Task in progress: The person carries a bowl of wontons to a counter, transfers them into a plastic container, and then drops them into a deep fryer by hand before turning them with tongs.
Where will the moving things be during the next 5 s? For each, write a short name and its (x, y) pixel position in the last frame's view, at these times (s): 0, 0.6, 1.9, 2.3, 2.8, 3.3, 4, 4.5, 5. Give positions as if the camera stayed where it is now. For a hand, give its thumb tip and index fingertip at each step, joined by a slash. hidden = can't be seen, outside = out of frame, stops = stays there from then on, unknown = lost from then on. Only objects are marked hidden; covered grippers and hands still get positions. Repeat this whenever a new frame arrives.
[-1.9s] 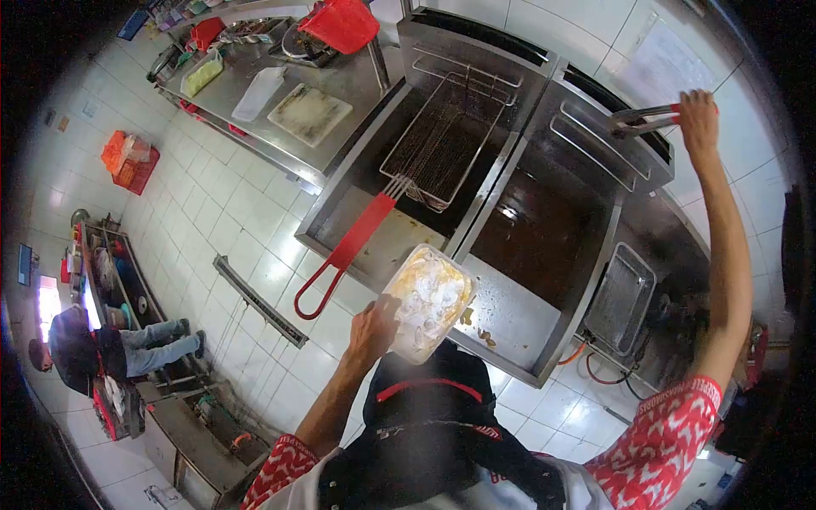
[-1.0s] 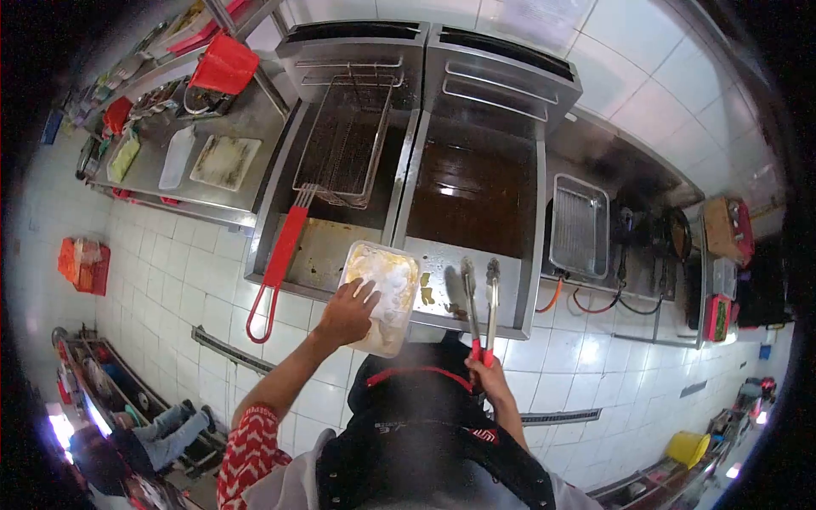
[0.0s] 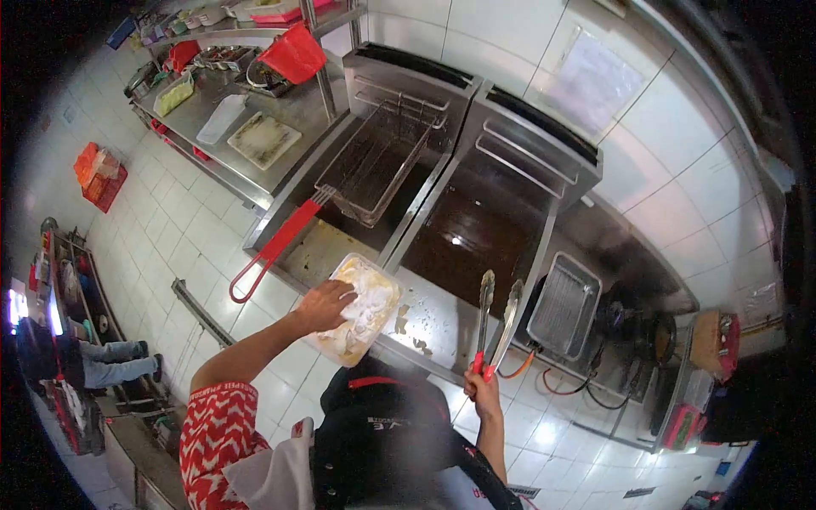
metal tongs with red handles: (493, 329) (497, 338) (521, 359) (513, 352) (532, 369) (553, 392) (554, 374) (530, 327) (479, 258)
yellow wonton: hidden (357, 288) (435, 279) (444, 276) (518, 228) (486, 264) (486, 264) (486, 264) (468, 248)
yellow wonton: hidden hidden hidden hidden hidden (501, 235) (494, 213) hidden hidden
left hand: (346, 315)/(354, 296) (344, 300)/(356, 287) (416, 288)/(429, 278) (425, 279)/(439, 269) (511, 228)/(519, 224) (498, 230)/(505, 228) (485, 216)/(490, 207) (466, 271)/(462, 250) (362, 329)/(356, 315)
right hand: (467, 373)/(471, 371) (471, 380)/(474, 382) (489, 394)/(492, 393) (482, 388)/(485, 387) (498, 402)/(497, 403) (517, 415)/(520, 419) (550, 402)/(531, 396) (526, 366)/(518, 364) (481, 272)/(487, 276)

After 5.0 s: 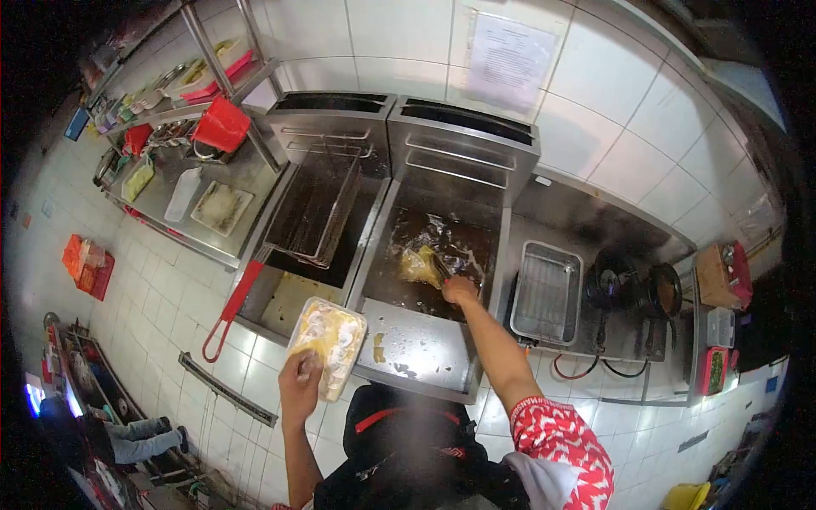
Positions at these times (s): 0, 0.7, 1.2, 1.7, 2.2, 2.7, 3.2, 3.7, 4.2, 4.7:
metal tongs with red handles: (440, 270) (454, 270) (452, 271) (446, 282) (448, 280) (427, 279) (431, 284) (434, 275) (432, 271) (431, 262)
yellow wonton: (425, 264) (447, 242) (454, 235) stops
yellow wonton: hidden (427, 269) (427, 269) (438, 259) (448, 259) stops
yellow wonton: (413, 263) (402, 263) (402, 263) (402, 263) (402, 263) (404, 264) (416, 263) (420, 249) (422, 248) (416, 237)
left hand: (322, 367)/(314, 355) (305, 375)/(300, 366) (312, 360)/(307, 351) (317, 355)/(313, 345) (319, 355)/(315, 345) (319, 360)/(315, 349) (318, 359)/(313, 349) (316, 359)/(311, 349) (318, 355)/(314, 345) (321, 355)/(316, 343)
right hand: (444, 284)/(453, 286) (452, 284)/(465, 286) (450, 291)/(464, 293) (451, 301)/(464, 301) (444, 299)/(461, 296) (431, 295)/(445, 292) (433, 301)/(448, 300) (435, 294)/(449, 293) (431, 289)/(446, 288) (430, 280)/(444, 280)

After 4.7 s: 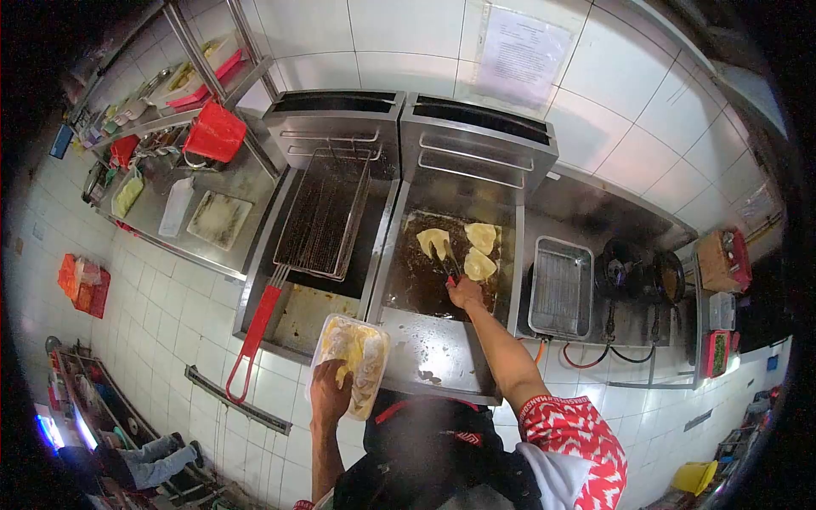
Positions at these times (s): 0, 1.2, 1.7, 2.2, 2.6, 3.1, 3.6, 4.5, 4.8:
metal tongs with red handles: (447, 265) (471, 271) (464, 265) (460, 290) (457, 299) (461, 304) (461, 303) (489, 302) (494, 304)
yellow wonton: (478, 265) (480, 266) (461, 256) (458, 241) stops
yellow wonton: hidden hidden hidden hidden hidden hidden hidden (408, 329) (419, 307)
yellow wonton: hidden hidden hidden hidden hidden hidden hidden (415, 297) (433, 277)
left hand: (349, 376)/(344, 364) (355, 379)/(347, 361) (353, 379)/(346, 367) (336, 387)/(328, 360) (332, 393)/(318, 367) (332, 395)/(317, 374) (336, 391)/(324, 380) (406, 298)/(402, 286) (426, 271)/(422, 260)
right hand: (449, 284)/(462, 283) (465, 288)/(471, 297) (464, 282)/(466, 292) (462, 305)/(463, 312) (460, 316)/(460, 323) (464, 323)/(463, 330) (464, 324)/(463, 329) (490, 327)/(484, 329) (496, 331)/(490, 335)

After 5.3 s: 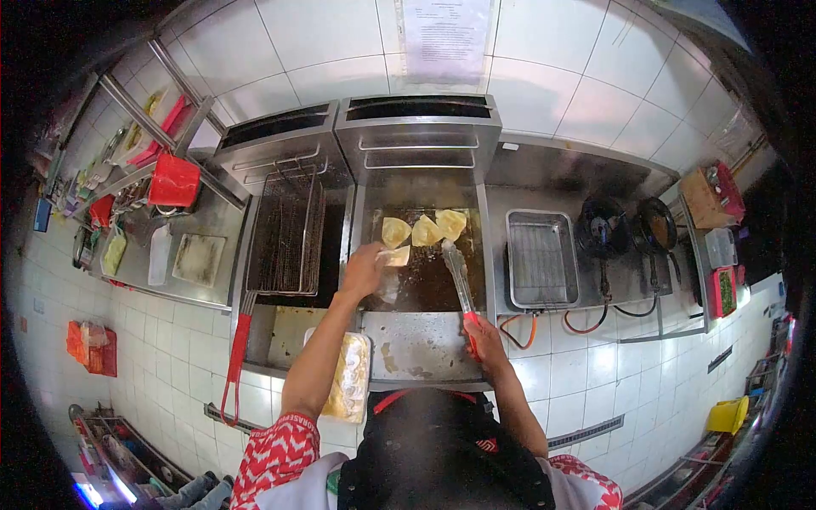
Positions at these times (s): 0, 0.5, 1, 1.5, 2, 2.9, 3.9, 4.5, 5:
metal tongs with red handles: (460, 288) (457, 294) (428, 286) (404, 292) (428, 285) (441, 296) (483, 286) (430, 280) (438, 271)
yellow wonton: (396, 256) (416, 270) (420, 272) (408, 275) hidden hidden (417, 257) stops
left hand: (386, 260)/(383, 250) (396, 259)/(388, 239) (322, 353)/(311, 339) (335, 395)/(322, 384) (334, 400)/(328, 393) (336, 368)/(338, 363) (432, 285)/(429, 276) (355, 361)/(349, 349) (337, 394)/(324, 378)
right hand: (468, 321)/(464, 323) (464, 322)/(463, 322) (435, 305)/(449, 299) (411, 303)/(422, 296) (436, 309)/(449, 301) (451, 327)/(461, 319) (484, 324)/(490, 320) (434, 299)/(445, 297) (439, 294)/(452, 294)

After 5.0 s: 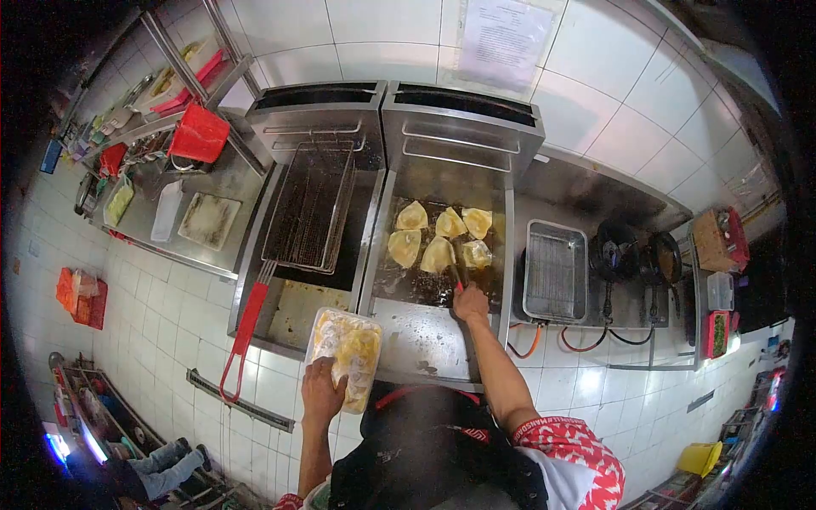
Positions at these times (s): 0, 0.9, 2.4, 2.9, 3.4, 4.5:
metal tongs with red handles: (459, 268) (469, 281) (471, 281) (472, 284) (474, 279) (468, 283)
yellow wonton: (477, 254) (462, 265) (467, 257) (469, 261) (473, 261) (464, 254)
right hand: (457, 291)/(469, 293) (470, 298)/(479, 303) (468, 299)/(481, 303) (469, 303)/(480, 307) (469, 301)/(474, 304) (467, 304)/(484, 304)

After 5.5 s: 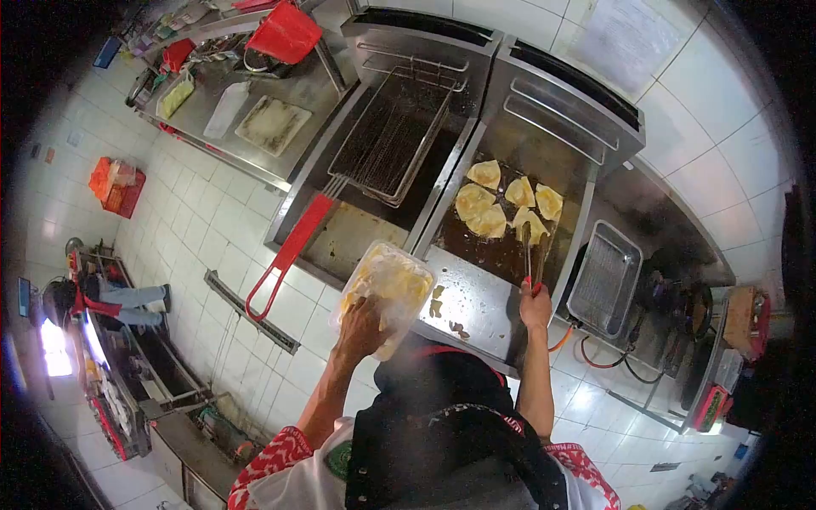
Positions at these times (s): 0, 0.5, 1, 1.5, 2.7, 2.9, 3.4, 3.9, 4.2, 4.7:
metal tongs with red handles: (532, 261) (526, 274) (528, 273) (511, 266) (537, 279) (547, 283) (577, 299) (583, 307) (555, 288) (513, 269)
yellow wonton: (488, 222) (488, 222) (488, 222) (487, 228) (504, 215) stops
yellow wonton: hidden hidden hidden hidden (374, 319) (405, 301) (524, 267) stops
yellow wonton: hidden hidden hidden hidden (385, 319) (427, 300) (537, 272) (529, 257) (525, 260) (512, 251)
left hand: (392, 330)/(387, 301) (389, 336)/(396, 303) (388, 332)/(393, 312) (389, 331)/(398, 314) (372, 327)/(381, 310) (414, 307)/(423, 289) (535, 265)/(546, 257) (526, 252)/(533, 244) (507, 257)/(512, 241) (407, 301)/(402, 286)
right hand: (526, 283)/(537, 288) (521, 298)/(529, 302) (521, 299)/(531, 303) (514, 289)/(523, 290) (533, 307)/(537, 310) (542, 311)/(545, 315) (567, 330)/(568, 330) (569, 334)/(571, 334) (551, 318)/(557, 317) (514, 283)/(521, 292)

